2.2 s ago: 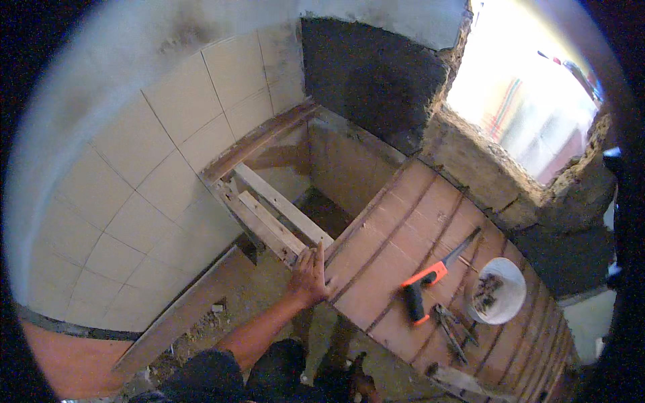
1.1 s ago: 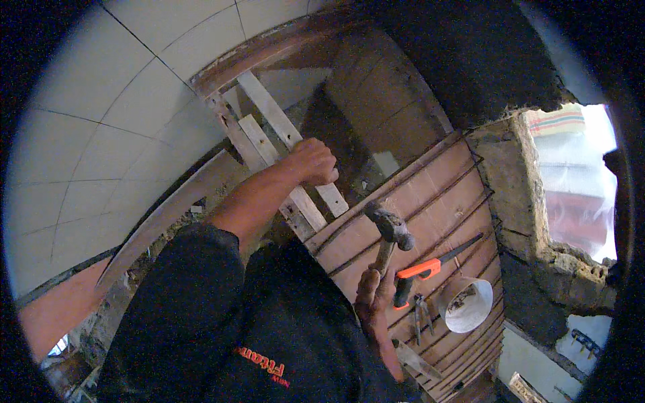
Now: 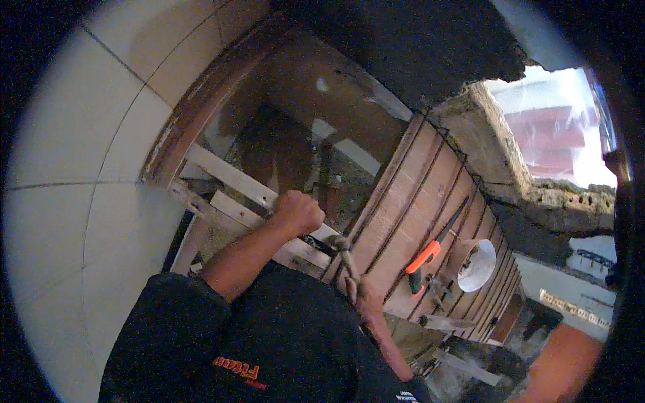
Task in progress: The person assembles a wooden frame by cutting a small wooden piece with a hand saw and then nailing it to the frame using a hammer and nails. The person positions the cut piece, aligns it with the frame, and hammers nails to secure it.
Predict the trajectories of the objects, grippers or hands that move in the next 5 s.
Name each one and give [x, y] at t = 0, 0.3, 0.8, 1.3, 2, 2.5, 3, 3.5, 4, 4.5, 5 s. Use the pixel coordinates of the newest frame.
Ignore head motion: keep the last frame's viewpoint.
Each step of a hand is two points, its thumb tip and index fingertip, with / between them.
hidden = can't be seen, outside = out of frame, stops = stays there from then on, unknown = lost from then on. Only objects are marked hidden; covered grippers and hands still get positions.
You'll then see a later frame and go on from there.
wooden-handled hammer: [349, 264] [356, 270] [372, 288] [370, 287] [374, 281] stops
weathered wooden batten: [447, 324] [447, 324] [447, 324] [447, 324] [448, 325] [500, 301] [374, 154] [356, 123] [343, 101] [337, 109] [342, 104]
left hand: [315, 217]/[308, 217] [313, 220]/[305, 219] [318, 226]/[316, 224] [318, 191]/[314, 189] [270, 174]/[266, 172] [415, 244]/[418, 213] [354, 162]/[373, 143] [343, 122]/[362, 115] [341, 110]/[355, 100] [313, 113]/[329, 101] [341, 125]/[358, 101]
right hand: [354, 283]/[360, 283] [354, 286]/[363, 289] [362, 301]/[369, 308] [379, 302]/[388, 304] [429, 314]/[427, 324] [437, 298]/[442, 273] [436, 218]/[421, 199] [428, 189]/[422, 184] [425, 148]/[425, 150] [408, 155]/[412, 153] [402, 158]/[407, 153]

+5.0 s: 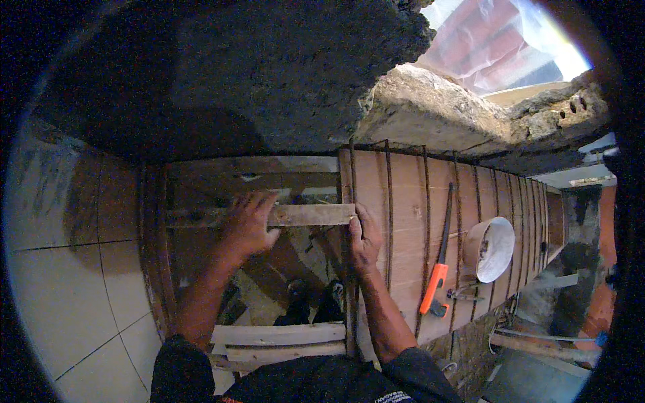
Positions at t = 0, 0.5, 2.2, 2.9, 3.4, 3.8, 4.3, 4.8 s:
weathered wooden batten: [262, 216] [275, 232] [248, 209] [246, 202] [252, 203] [272, 196] [262, 192] [260, 193]
left hand: [277, 231]/[275, 194] [318, 242]/[320, 211] [265, 215]/[268, 195] [266, 207]/[273, 191] [263, 214]/[258, 189] [320, 200]/[310, 183] [327, 201]/[312, 190] [324, 203]/[309, 191]
right hand: [355, 220]/[358, 206] [357, 225]/[361, 208] [327, 204]/[315, 197] [328, 201]/[317, 194] [311, 202]/[303, 197] [302, 200]/[298, 198] [294, 202]/[294, 196] [294, 199]/[294, 192]

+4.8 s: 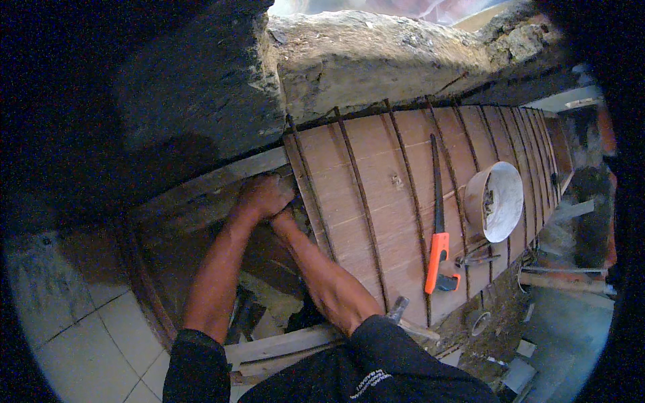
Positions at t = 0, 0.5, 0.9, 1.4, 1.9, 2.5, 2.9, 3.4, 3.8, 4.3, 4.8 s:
orange-handled hand saw: [439, 242] [439, 242] [439, 242] [439, 239] [438, 236] [446, 344] [375, 376] [354, 378] [346, 368] [347, 376] [332, 350]
weathered wooden batten: [222, 208] [228, 208] [235, 224] [264, 290] [265, 376] [255, 366] [256, 352] [254, 363] [254, 356] [255, 359] [258, 354]
left hand: [292, 195]/[276, 186] [296, 190]/[285, 184] [289, 205]/[279, 202] [284, 264]/[272, 262] [302, 346]/[287, 339] [311, 341]/[292, 329] [319, 327]/[302, 319] [311, 330]/[293, 316] [296, 324]/[285, 319] [301, 325]/[289, 323] [305, 323]/[292, 321]
right hand: [267, 198]/[266, 189] [266, 203]/[263, 196] [275, 283]/[278, 262] [424, 264]/[447, 250] [421, 264]/[447, 250] [455, 379]/[443, 353] [383, 398]/[391, 389] [367, 393]/[370, 381] [359, 384]/[361, 371] [355, 391]/[360, 379] [352, 373]/[348, 360]

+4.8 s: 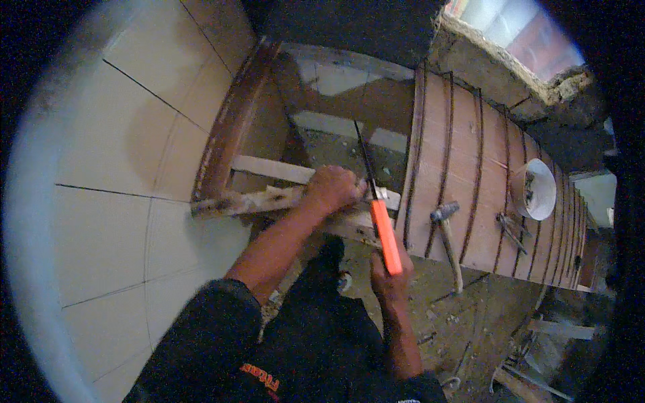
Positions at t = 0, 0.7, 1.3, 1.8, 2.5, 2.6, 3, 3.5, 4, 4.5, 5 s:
orange-handled hand saw: [379, 209] [382, 228] [377, 201] [392, 277] [387, 244] [378, 201] [391, 252] [387, 253] [383, 241] [387, 236] [382, 228]
left hand: [361, 185]/[346, 185] [365, 182]/[345, 186] [352, 198]/[346, 176] [347, 203]/[349, 181] [349, 193]/[348, 181] [350, 192]/[348, 181] [348, 197]/[347, 182] stops
right hand: [378, 257]/[386, 233] [377, 284]/[391, 262] [370, 242]/[384, 218] [380, 318]/[396, 292] [383, 289]/[392, 267] [377, 253]/[386, 233] [386, 296]/[395, 278] [379, 302]/[391, 277] [376, 286]/[390, 261] [384, 266]/[389, 258] [379, 275]/[388, 253]

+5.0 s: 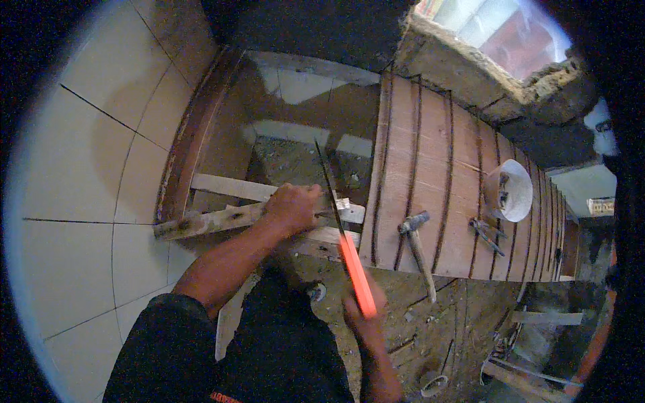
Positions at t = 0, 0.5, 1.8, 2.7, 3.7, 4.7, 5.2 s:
orange-handled hand saw: [347, 244] [344, 240] [356, 312] [345, 262] [366, 290] [345, 215] [354, 221]
weathered wooden batten: [250, 215] [252, 214] [254, 209] [251, 210] [253, 218] [257, 232] [258, 231]
left hand: [310, 216]/[309, 198] [309, 216]/[309, 196] [304, 211]/[306, 193] [305, 212]/[307, 193] [313, 217]/[310, 196] [322, 222]/[322, 210] [331, 216]/[330, 206]
right hand: [346, 292]/[355, 269] [343, 294]/[353, 265] [344, 343]/[362, 313] [344, 317]/[355, 295] [363, 332]/[375, 306] [352, 264]/[358, 240] [356, 263]/[365, 246]

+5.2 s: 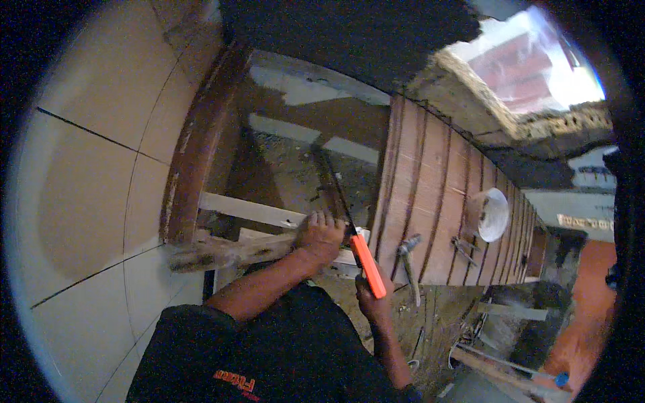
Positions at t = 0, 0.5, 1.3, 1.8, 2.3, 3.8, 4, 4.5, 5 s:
orange-handled hand saw: [359, 242] [357, 243] [364, 261] [362, 271] [366, 299] [347, 251] [353, 310] [358, 321] [366, 326]
weathered wooden batten: [265, 248] [267, 239] [268, 240] [269, 241] [270, 243] [273, 204] [273, 209] [277, 212] [265, 230]
left hand: [336, 235]/[335, 225] [334, 233]/[333, 220] [329, 237]/[322, 215] [334, 223]/[323, 219] [336, 221]/[325, 220] [285, 214]/[301, 192] [287, 219]/[292, 199] [292, 222]/[295, 205] [308, 232]/[310, 213]
right hand: [360, 280]/[368, 264] [356, 277]/[363, 262] [367, 297]/[373, 279] [362, 303]/[370, 286] [361, 324]/[375, 305] [341, 283]/[355, 261] [347, 334]/[359, 312] [351, 340]/[366, 320] [360, 350]/[369, 327]

